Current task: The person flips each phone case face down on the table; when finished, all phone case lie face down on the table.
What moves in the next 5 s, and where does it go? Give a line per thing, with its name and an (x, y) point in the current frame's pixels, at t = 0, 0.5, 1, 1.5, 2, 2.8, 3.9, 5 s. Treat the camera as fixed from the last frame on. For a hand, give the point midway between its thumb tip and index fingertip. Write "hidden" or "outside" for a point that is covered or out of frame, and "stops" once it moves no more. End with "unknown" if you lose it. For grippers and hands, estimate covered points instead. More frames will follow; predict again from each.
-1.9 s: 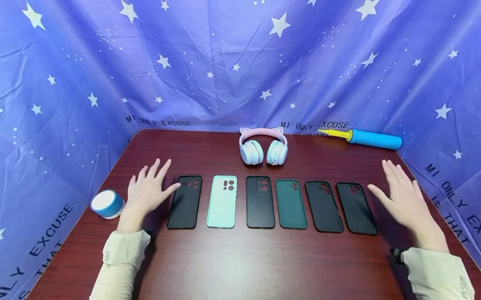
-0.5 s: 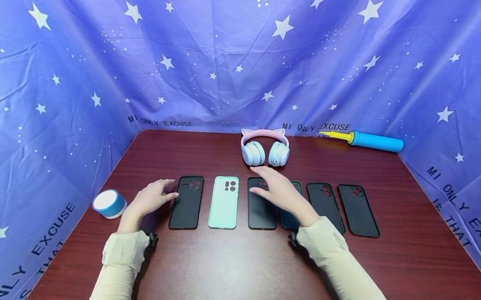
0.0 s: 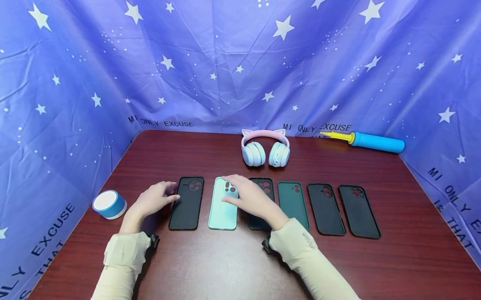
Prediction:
right hand: (225, 189) (202, 200) (198, 204) (198, 205) (196, 204) (186, 203) (184, 201) (197, 202)

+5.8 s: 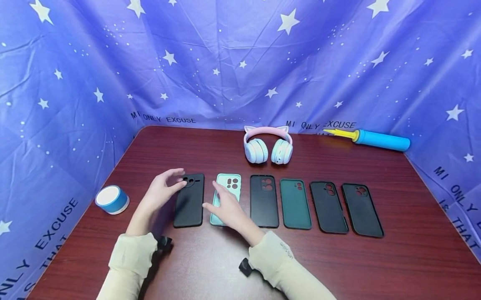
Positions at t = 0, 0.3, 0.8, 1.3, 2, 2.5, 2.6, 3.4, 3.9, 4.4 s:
left hand: (187, 177) (203, 178) (215, 185) (219, 187) (218, 186) (220, 186) (220, 186) (225, 184) (227, 185) (228, 188)
right hand: (211, 193) (227, 189) (237, 191) (238, 192) (237, 191) (233, 192) (232, 193) (229, 191) (228, 189) (233, 188)

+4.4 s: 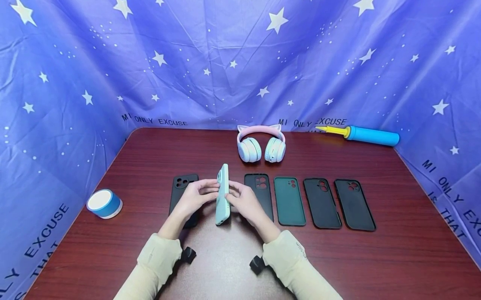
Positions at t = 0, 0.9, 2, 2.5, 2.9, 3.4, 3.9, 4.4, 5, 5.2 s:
left hand: (221, 188) (219, 193) (218, 189) (237, 179) (253, 189) (255, 191) (253, 187) (250, 189) (255, 187) (256, 186)
right hand: (227, 188) (237, 189) (238, 189) (261, 184) (268, 188) (269, 189) (268, 188) (268, 189) (264, 187) (264, 186)

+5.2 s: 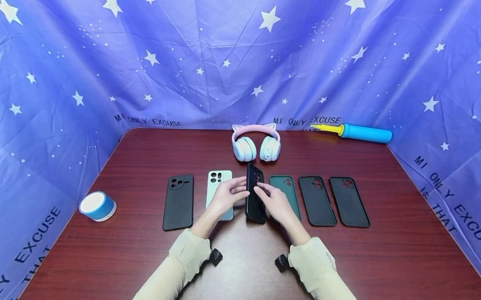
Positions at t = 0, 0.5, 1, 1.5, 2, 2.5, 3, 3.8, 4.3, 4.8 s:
black phone case with square camera cutouts: (256, 194) (256, 193) (257, 193) (255, 193) (255, 193) (254, 194) (251, 195) (249, 195) (246, 196) (245, 195)
right hand: (259, 185) (258, 184) (260, 184) (263, 184) (268, 186) (269, 188) (266, 189) (263, 190) (260, 190) (273, 184)

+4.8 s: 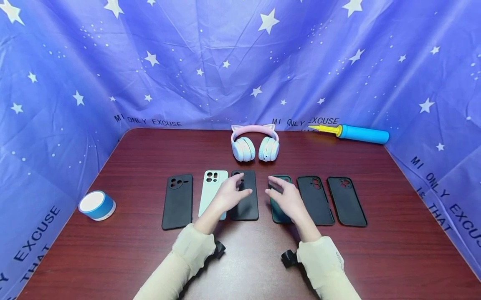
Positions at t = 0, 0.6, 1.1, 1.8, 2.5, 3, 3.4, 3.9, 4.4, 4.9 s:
left hand: (251, 182) (275, 187) (277, 189) (276, 188) (272, 189) (274, 186) (279, 184) stops
right hand: (271, 183) (292, 184) (294, 187) (293, 185) (291, 185) (286, 186) (286, 184) (284, 183) (287, 183) (291, 183)

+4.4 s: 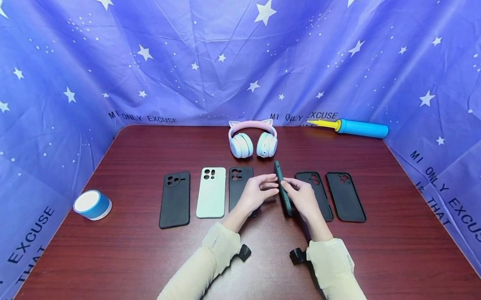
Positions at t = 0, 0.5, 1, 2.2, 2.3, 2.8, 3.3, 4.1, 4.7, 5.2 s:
dark green phone case: (283, 189) (281, 188) (279, 188) (279, 191) (279, 191) (277, 191) (273, 191) stops
left hand: (282, 183) (279, 183) (274, 184) (273, 185) (273, 185) (272, 185) (269, 183) (278, 175) (298, 179) (306, 187)
right hand: (285, 180) (290, 180) (292, 181) (294, 185) (294, 186) (291, 185) (287, 186) (300, 179) (326, 179) (325, 182)

